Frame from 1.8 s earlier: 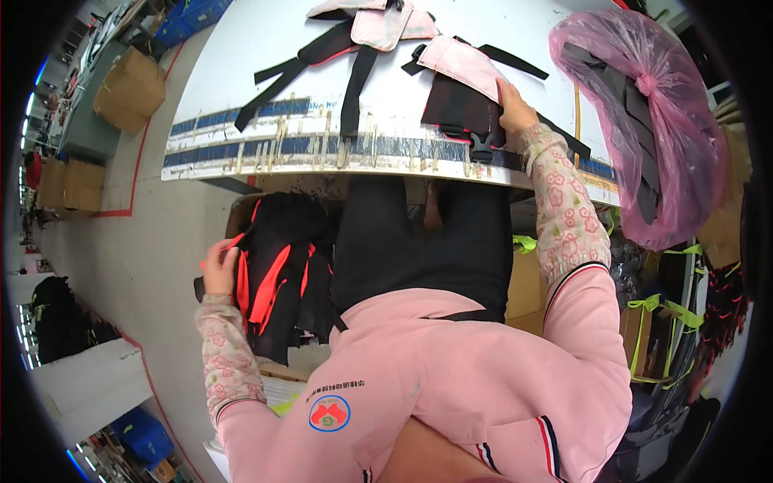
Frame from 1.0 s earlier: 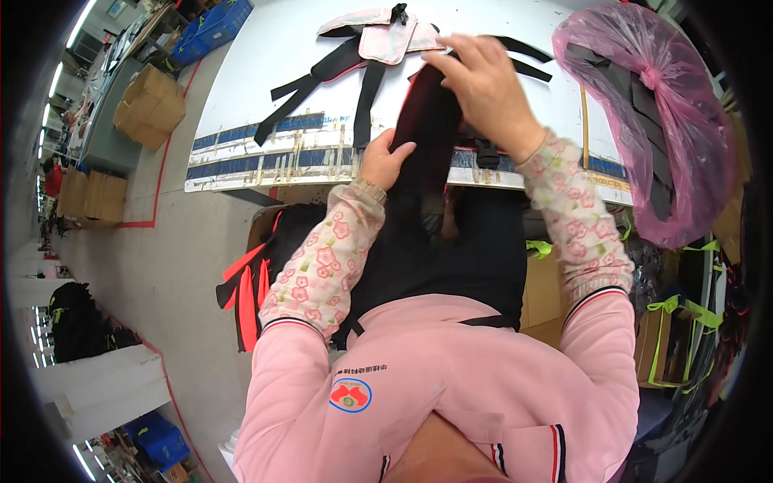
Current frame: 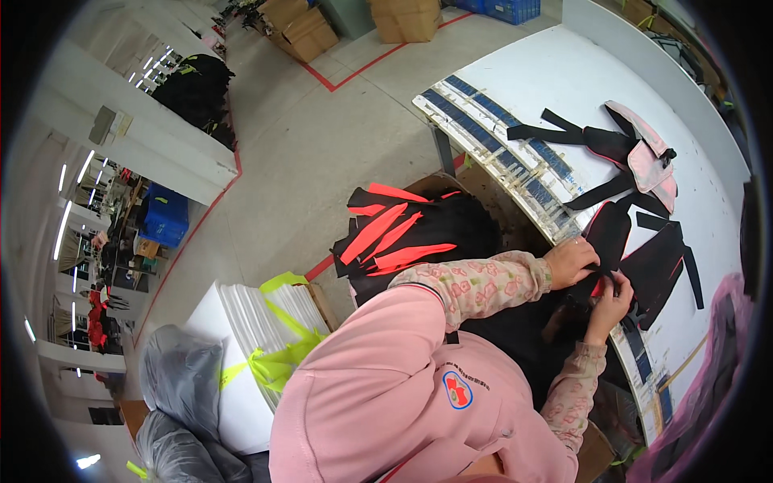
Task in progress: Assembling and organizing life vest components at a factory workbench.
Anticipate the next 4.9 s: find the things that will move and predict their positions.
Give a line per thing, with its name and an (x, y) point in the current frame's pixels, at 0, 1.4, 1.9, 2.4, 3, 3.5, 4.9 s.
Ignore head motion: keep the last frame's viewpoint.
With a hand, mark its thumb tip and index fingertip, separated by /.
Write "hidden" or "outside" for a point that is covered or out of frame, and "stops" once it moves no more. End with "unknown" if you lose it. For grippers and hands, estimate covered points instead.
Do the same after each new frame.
black and red padded belt strap with buckle: (606, 239) (612, 266) (619, 265) (599, 259) (586, 287) (579, 256) (429, 214)
left hand: (587, 273)/(594, 263) (596, 249)/(609, 256) (599, 260)/(603, 267) (572, 240)/(584, 237) (586, 266)/(582, 282) (579, 245)/(569, 236) (332, 176)/(322, 176)
right hand: (609, 276)/(614, 275) (627, 283)/(621, 266) (645, 281)/(630, 264) (627, 287)/(628, 279) (612, 279)/(604, 288) (568, 283)/(580, 283) (516, 248)/(524, 228)

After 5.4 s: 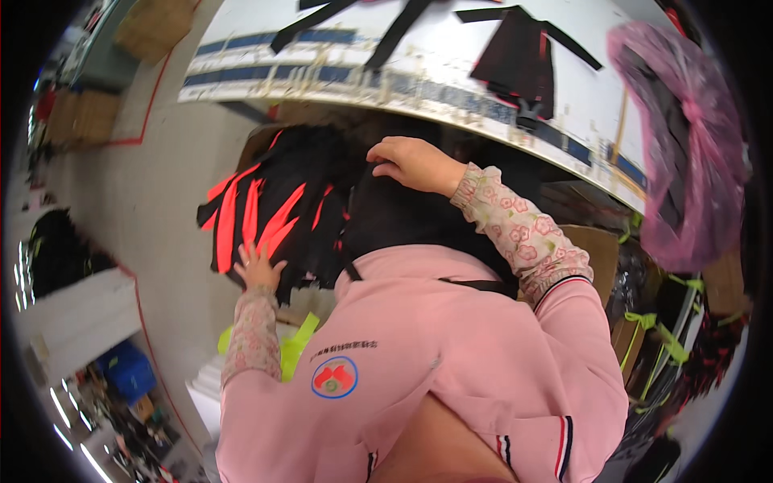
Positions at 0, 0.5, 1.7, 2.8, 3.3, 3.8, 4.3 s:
black and red padded belt strap with buckle: (505, 56) (506, 51) (449, 75) (452, 91) (459, 70) (477, 62) (461, 84)
left hand: (284, 265)/(265, 242) (292, 227)/(277, 211) (454, 119)/(452, 108) (443, 88)/(468, 91) (420, 55)/(442, 72) (439, 87)/(448, 92) (401, 93)/(434, 83)
right hand: (379, 173)/(375, 162) (520, 94)/(516, 63) (469, 117)/(473, 111) (498, 97)/(494, 100) (491, 82)/(463, 72) (515, 75)/(488, 65) (515, 80)/(489, 74)

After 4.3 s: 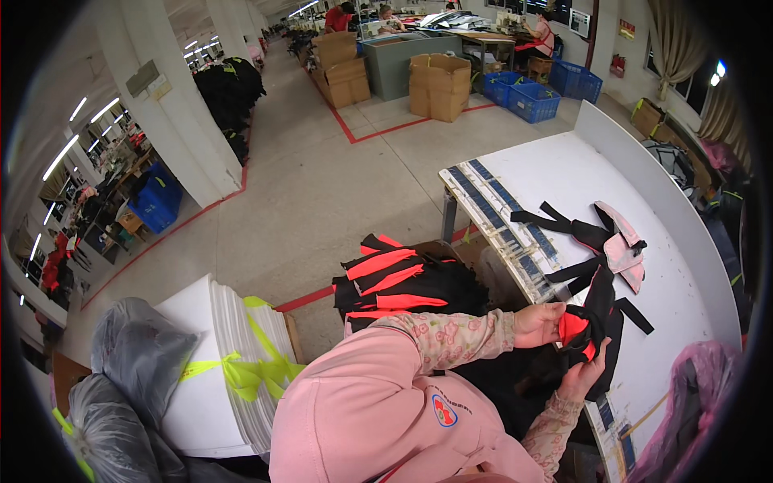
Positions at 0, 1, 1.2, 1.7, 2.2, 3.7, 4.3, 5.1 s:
black and red padded belt strap with buckle: (587, 320) (582, 319) (579, 325) (569, 336) (574, 339) (571, 304) (571, 297) (485, 250)
left hand: (562, 304)/(577, 311) (580, 318)/(581, 322) (578, 315)/(579, 324) (580, 304)/(587, 324) (581, 319)/(587, 332) (577, 317)/(567, 309) (584, 290)/(574, 293) (460, 152)/(454, 156)
right hand: (609, 338)/(599, 327) (593, 336)/(588, 341) (596, 335)/(590, 342) (599, 336)/(593, 341) (607, 330)/(599, 332) (571, 327)/(578, 327) (562, 325)/(579, 316) (526, 354)/(524, 366)

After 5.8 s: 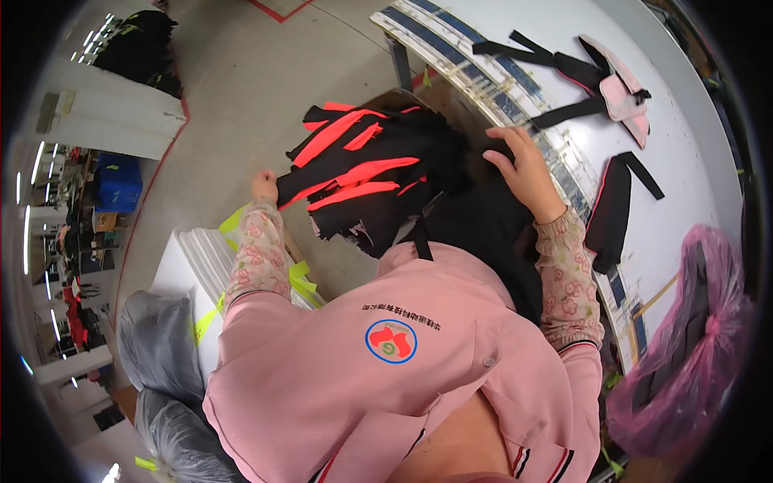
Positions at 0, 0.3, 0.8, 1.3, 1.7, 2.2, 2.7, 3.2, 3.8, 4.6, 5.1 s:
black and red padded belt strap with buckle: (610, 209) (610, 209) (606, 205) (592, 195) (588, 181) (586, 175) (591, 196) (578, 192) (590, 189) (591, 178) (586, 162)
left hand: (273, 171)/(269, 173) (293, 179)/(285, 179) (494, 145)/(493, 138) (560, 221)/(568, 213) (581, 215)/(581, 203) (565, 183)/(573, 173) (564, 188)/(570, 181) (577, 178)/(587, 187) (591, 164)/(596, 173) (607, 163)/(607, 183) (593, 167)/(589, 162)
right hand: (490, 154)/(494, 135) (589, 201)/(599, 189) (594, 229)/(609, 221) (583, 239)/(585, 230) (588, 218)/(590, 216) (594, 208)/(597, 210) (600, 207)/(592, 206) (603, 210)/(595, 211) (614, 199)/(598, 181) (615, 191)/(605, 190) (597, 201)/(572, 199)

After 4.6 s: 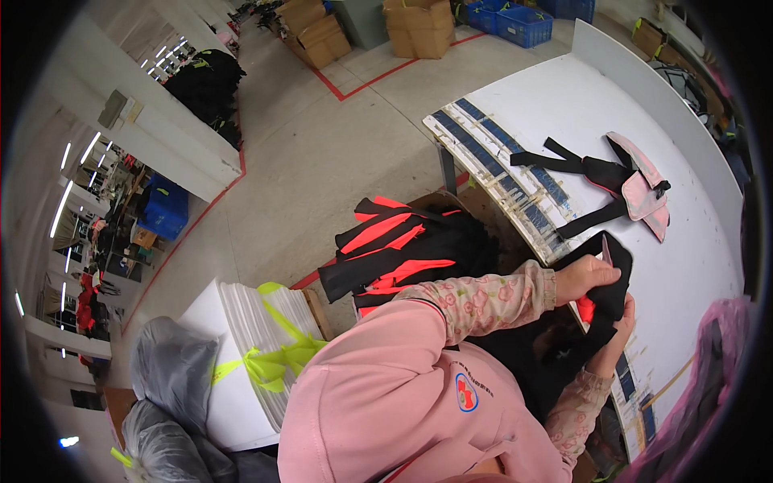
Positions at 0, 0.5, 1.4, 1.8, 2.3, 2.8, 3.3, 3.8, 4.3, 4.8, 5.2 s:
black and red padded belt strap with buckle: (605, 283) (601, 268) (596, 274) (596, 275) (579, 268) (571, 234) (440, 213) (396, 275) hidden hidden hidden
left hand: (616, 271)/(616, 289) (604, 275)/(601, 270) (589, 263)/(595, 259) (580, 266)/(585, 262) (589, 263)/(585, 261) (579, 183)/(565, 191) (392, 134)/(383, 144) (386, 288)/(384, 254) (383, 282)/(377, 251) (424, 303)/(428, 284) (440, 295)/(440, 288)
right hand: (625, 294)/(616, 293) (606, 306)/(583, 306) (612, 307)/(580, 297) (611, 313)/(575, 305) (572, 298)/(564, 314) (568, 316)/(555, 337) (539, 315)/(544, 319) (513, 257)/(520, 242) (611, 217)/(617, 205) (611, 227)/(618, 217) (610, 221)/(621, 212)

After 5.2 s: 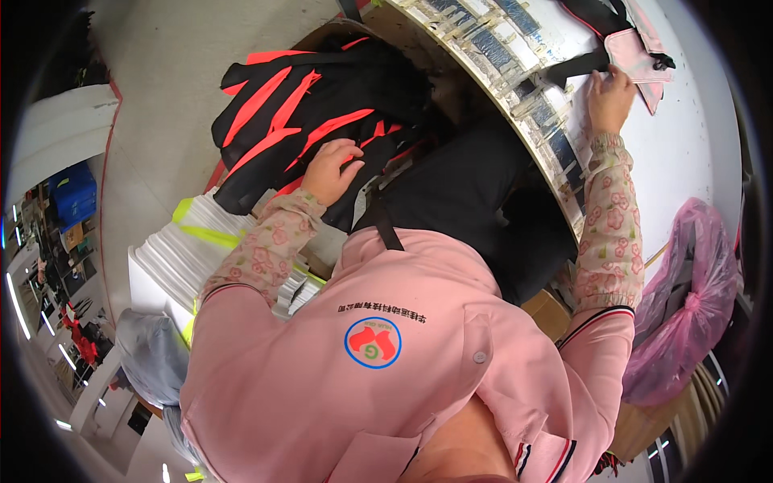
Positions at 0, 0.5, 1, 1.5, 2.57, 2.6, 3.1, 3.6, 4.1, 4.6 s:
black and red padded belt strap with pink backing: (629, 54) (632, 64) (686, 194) (621, 188) (607, 198) (607, 203) (601, 212) (595, 223) (590, 209) (621, 216)
left hand: (361, 165)/(358, 154) (432, 119)/(436, 117) (619, 151)/(654, 112) (566, 167)/(587, 164) (563, 184)/(576, 184) (562, 182)/(578, 183) (566, 176)/(575, 181) (599, 205)/(607, 199) (570, 163)/(584, 165) (595, 173)/(614, 166)
right hand: (594, 71)/(610, 65) (612, 82)/(617, 77) (699, 236)/(704, 219) (570, 214)/(592, 207) (588, 214)/(592, 213) (588, 212)/(590, 210) (606, 227)/(593, 220) (612, 220)/(603, 202) (594, 221)/(587, 211) (617, 236)/(614, 218)

